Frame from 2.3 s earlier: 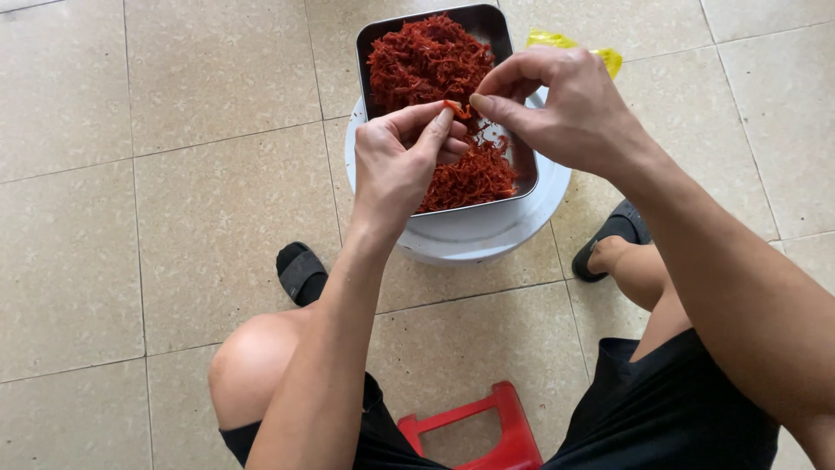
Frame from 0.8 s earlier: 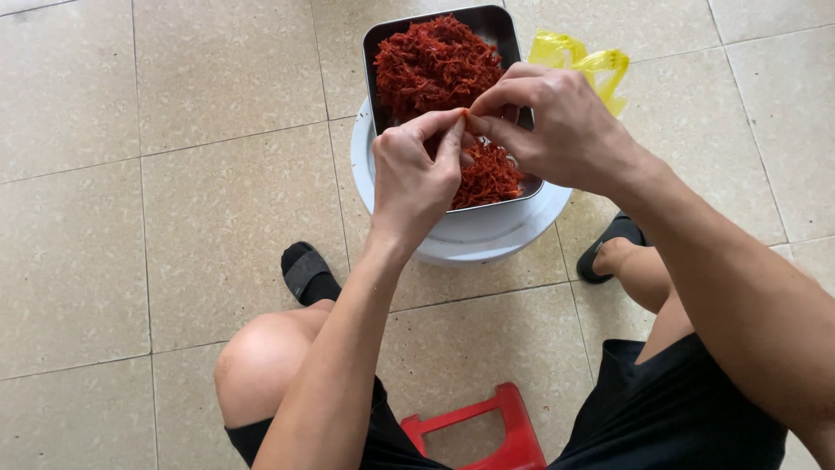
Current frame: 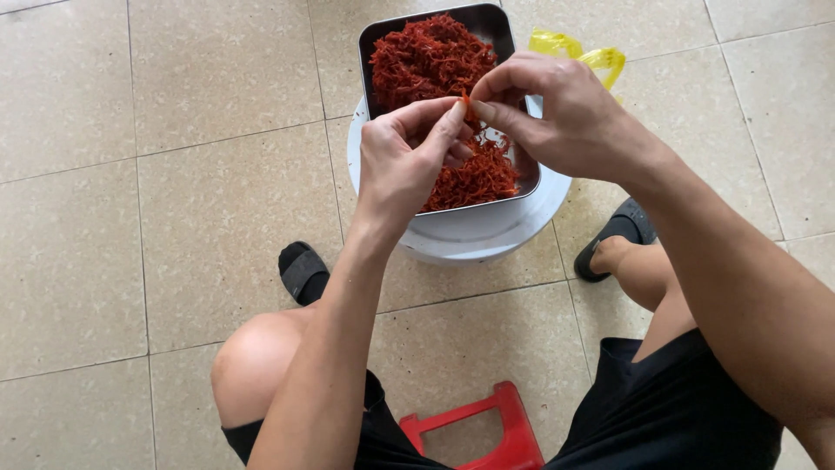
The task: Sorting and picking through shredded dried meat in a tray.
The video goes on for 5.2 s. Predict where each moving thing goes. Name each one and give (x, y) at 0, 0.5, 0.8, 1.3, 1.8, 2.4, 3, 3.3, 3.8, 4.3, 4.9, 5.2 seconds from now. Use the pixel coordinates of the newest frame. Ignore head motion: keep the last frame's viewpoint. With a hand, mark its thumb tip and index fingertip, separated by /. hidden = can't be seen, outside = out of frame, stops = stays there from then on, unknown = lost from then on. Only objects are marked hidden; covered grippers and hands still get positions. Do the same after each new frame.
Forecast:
small piece of red dried meat: (465, 103) (439, 100) (442, 96) (445, 98) (446, 127) (447, 144) (468, 108) (464, 110) (470, 111) (464, 106) (457, 136) (442, 151)
left hand: (461, 115)/(467, 105) (442, 108)/(439, 99) (439, 105)/(445, 101) (440, 102)/(453, 98) (445, 123)/(459, 139) (402, 86)/(409, 54) (465, 114)/(470, 108) (457, 116)/(463, 107) (468, 122)/(473, 114) (447, 116)/(456, 115) (445, 136)/(463, 140) (409, 94)/(456, 98)
right hand: (477, 117)/(482, 113) (487, 106)/(485, 96) (486, 93)/(497, 98) (479, 110)/(485, 118) (492, 117)/(489, 113) (460, 145)/(463, 138) (479, 118)/(478, 110) (482, 109)/(482, 104) (480, 111)/(480, 108) (491, 93)/(493, 91) (499, 118)/(503, 118) (480, 136)/(476, 130)

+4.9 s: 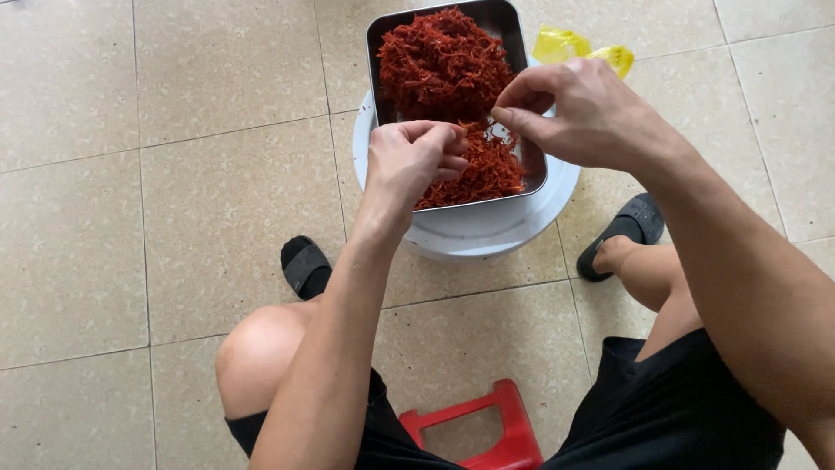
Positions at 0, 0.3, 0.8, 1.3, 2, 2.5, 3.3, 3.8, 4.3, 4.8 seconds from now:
small piece of red dried meat: (459, 132) (444, 147) hidden hidden hidden hidden hidden hidden hidden hidden
tuft of red dried meat shreds: hidden hidden hidden hidden hidden (464, 153) (458, 139) (460, 135) (459, 145) hidden
left hand: (447, 132)/(465, 136) (411, 88)/(460, 93) (443, 124)/(440, 115) (456, 179)/(452, 167) (433, 162)/(432, 156) (448, 156)/(450, 154) (437, 151)/(449, 129) (430, 150)/(441, 122) (435, 154)/(442, 147) (434, 160)/(431, 160)
right hand: (502, 115)/(506, 115) (482, 132)/(478, 126) (489, 139)/(482, 136) (495, 174)/(486, 165) (517, 144)/(490, 140) (472, 159)/(462, 142) (481, 137)/(464, 119) (483, 136)/(465, 117) (476, 149)/(460, 119) (508, 127)/(488, 102)

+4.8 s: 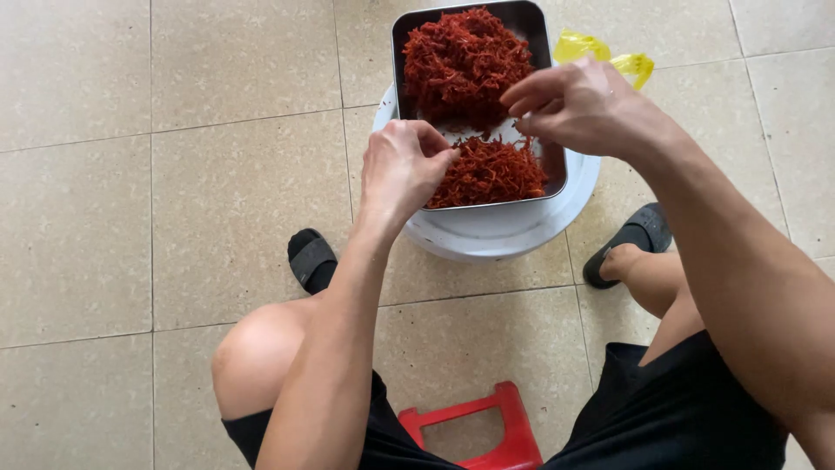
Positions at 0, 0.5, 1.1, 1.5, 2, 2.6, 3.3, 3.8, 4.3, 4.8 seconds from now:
clump of red shredded dried meat: hidden hidden (466, 72) (478, 73) (472, 114) (469, 110) (443, 124) (476, 107) (480, 104) (486, 112)
left hand: (448, 155)/(445, 155) (445, 138)/(446, 134) (447, 128)/(440, 130) (426, 81)/(457, 95) (471, 87)/(480, 87) (464, 83)/(476, 80) (444, 92)/(452, 78) (473, 93)/(484, 91) (474, 95)/(485, 98) (480, 102)/(490, 106)
right hand: (523, 126)/(505, 101) (514, 77)/(511, 63) (467, 72)/(468, 55) (502, 45)/(490, 41) (491, 93)/(492, 93) (488, 89)/(491, 100) (512, 77)/(508, 90) (494, 82)/(487, 92) (488, 85)/(488, 88) (507, 72)/(496, 82)

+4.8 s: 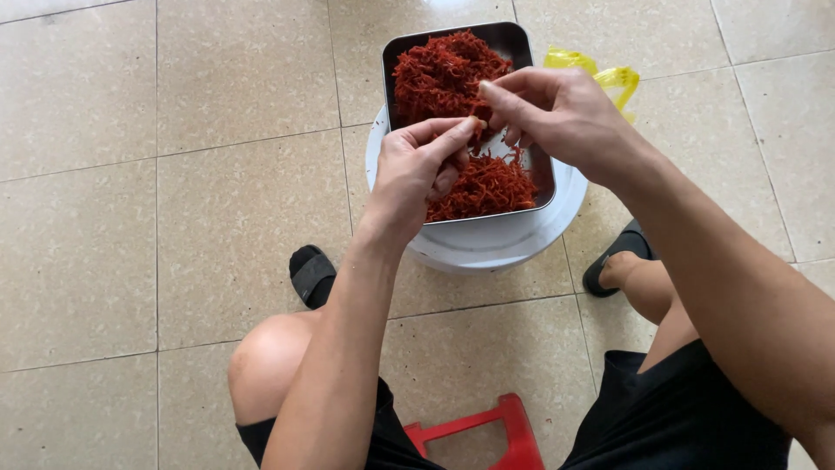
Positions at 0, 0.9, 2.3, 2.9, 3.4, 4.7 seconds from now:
clump of red shredded dried meat: (472, 134) (451, 161) (481, 127) (456, 110) (423, 148) (458, 136)
left hand: (466, 125)/(476, 128) (443, 115)/(470, 123) (475, 133)/(483, 131) (436, 106)/(449, 102) (421, 105)/(435, 100) (462, 128)/(473, 115)
right hand: (490, 96)/(482, 105) (468, 141)/(468, 146) (489, 94)/(491, 123) (494, 102)/(497, 114) (499, 107)/(501, 117) (526, 66)/(523, 79)

